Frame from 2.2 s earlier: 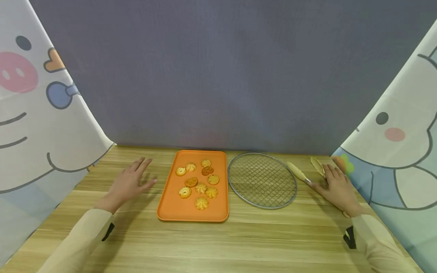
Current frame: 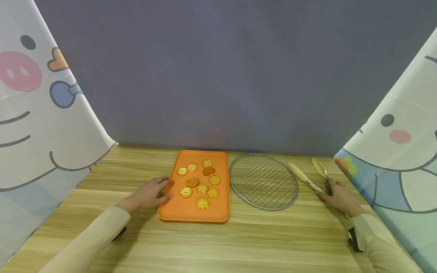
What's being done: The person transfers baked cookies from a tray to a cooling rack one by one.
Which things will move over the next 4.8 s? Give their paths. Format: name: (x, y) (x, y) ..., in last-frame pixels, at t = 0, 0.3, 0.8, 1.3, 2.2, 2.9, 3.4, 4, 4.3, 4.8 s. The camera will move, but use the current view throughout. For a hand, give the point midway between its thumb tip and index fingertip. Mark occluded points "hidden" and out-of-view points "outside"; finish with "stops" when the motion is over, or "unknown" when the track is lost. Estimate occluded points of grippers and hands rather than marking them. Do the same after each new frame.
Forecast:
metal tongs with cream tips: (322, 187) (323, 187) (323, 187) (324, 185) (316, 179) (300, 175) (287, 177) (275, 178) (270, 179) (259, 181)
right hand: (327, 188) (327, 188) (329, 187) (330, 183) (320, 178) (303, 177) (291, 178) (277, 180) (270, 181) (261, 183)

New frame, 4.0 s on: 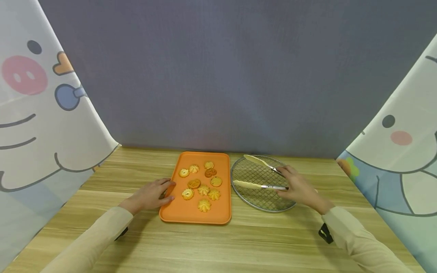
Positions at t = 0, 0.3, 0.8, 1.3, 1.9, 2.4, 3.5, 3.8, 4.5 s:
metal tongs with cream tips: (277, 180) (271, 181) (261, 183) (253, 181) (248, 180) (247, 179) (252, 174) (258, 172) (272, 166)
flat round golden cookie: (216, 182) (216, 182) (216, 182) (216, 182) (216, 182) (216, 180) (221, 173) (227, 169) (241, 161)
right hand: (278, 182) (272, 183) (262, 185) (253, 184) (248, 182) (247, 182) (251, 177) (257, 174) (272, 168)

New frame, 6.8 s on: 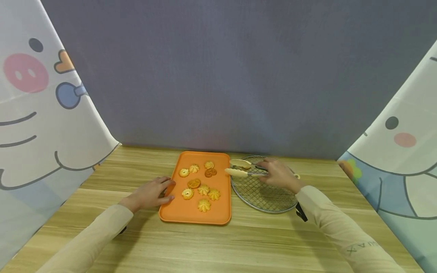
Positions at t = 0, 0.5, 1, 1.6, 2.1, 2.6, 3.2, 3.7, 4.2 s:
metal tongs with cream tips: (259, 171) (250, 173) (242, 175) (240, 174) (240, 174) (241, 174) (249, 172) (264, 170) (277, 170)
brown pretzel-shaped cookie: (210, 173) (210, 173) (210, 173) (211, 172) (211, 172) (211, 171) (219, 167) (234, 163) (246, 162)
right hand: (259, 173) (249, 176) (241, 177) (238, 177) (238, 177) (238, 176) (247, 174) (263, 172) (277, 172)

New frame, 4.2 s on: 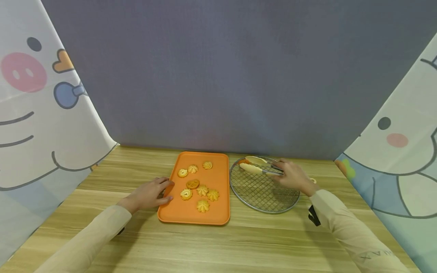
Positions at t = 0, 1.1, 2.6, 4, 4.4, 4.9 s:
metal tongs with cream tips: (275, 170) (285, 172) (274, 171) (238, 170) (235, 168) (234, 168)
brown pretzel-shaped cookie: (244, 162) (255, 163) stops
right hand: (275, 172) (287, 175) (275, 174) (237, 171) (233, 170) (232, 170)

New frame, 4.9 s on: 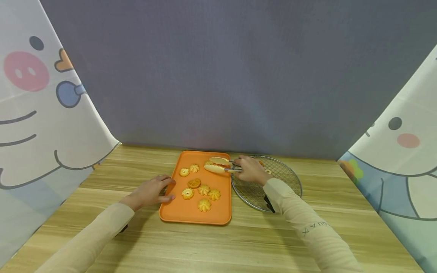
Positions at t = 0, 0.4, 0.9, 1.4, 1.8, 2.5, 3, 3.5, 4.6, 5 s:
metal tongs with cream tips: (236, 168) (236, 168) (238, 168) (251, 168) (263, 169) (286, 172) (297, 173) (301, 175) (300, 174) (290, 176)
small ridged golden cookie: (209, 163) (209, 163) (210, 164) (222, 163) (233, 163) (255, 161) (267, 162) (271, 163) stops
right hand: (234, 170) (234, 170) (236, 170) (250, 170) (261, 171) (287, 174) (299, 175) (304, 177) (302, 177) (292, 178)

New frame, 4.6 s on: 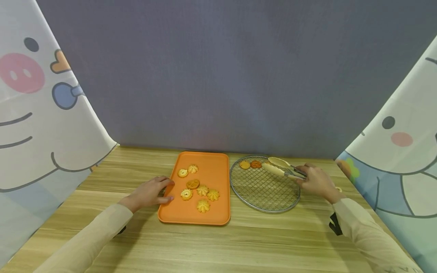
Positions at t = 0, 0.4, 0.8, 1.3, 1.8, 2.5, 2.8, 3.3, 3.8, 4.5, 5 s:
metal tongs with cream tips: (298, 174) (288, 176) (276, 179) (261, 187) (253, 193) (249, 194) (249, 194) (249, 193) (251, 192) (247, 193) (247, 192)
right hand: (300, 176) (290, 178) (276, 183) (261, 190) (252, 198) (248, 198) stops

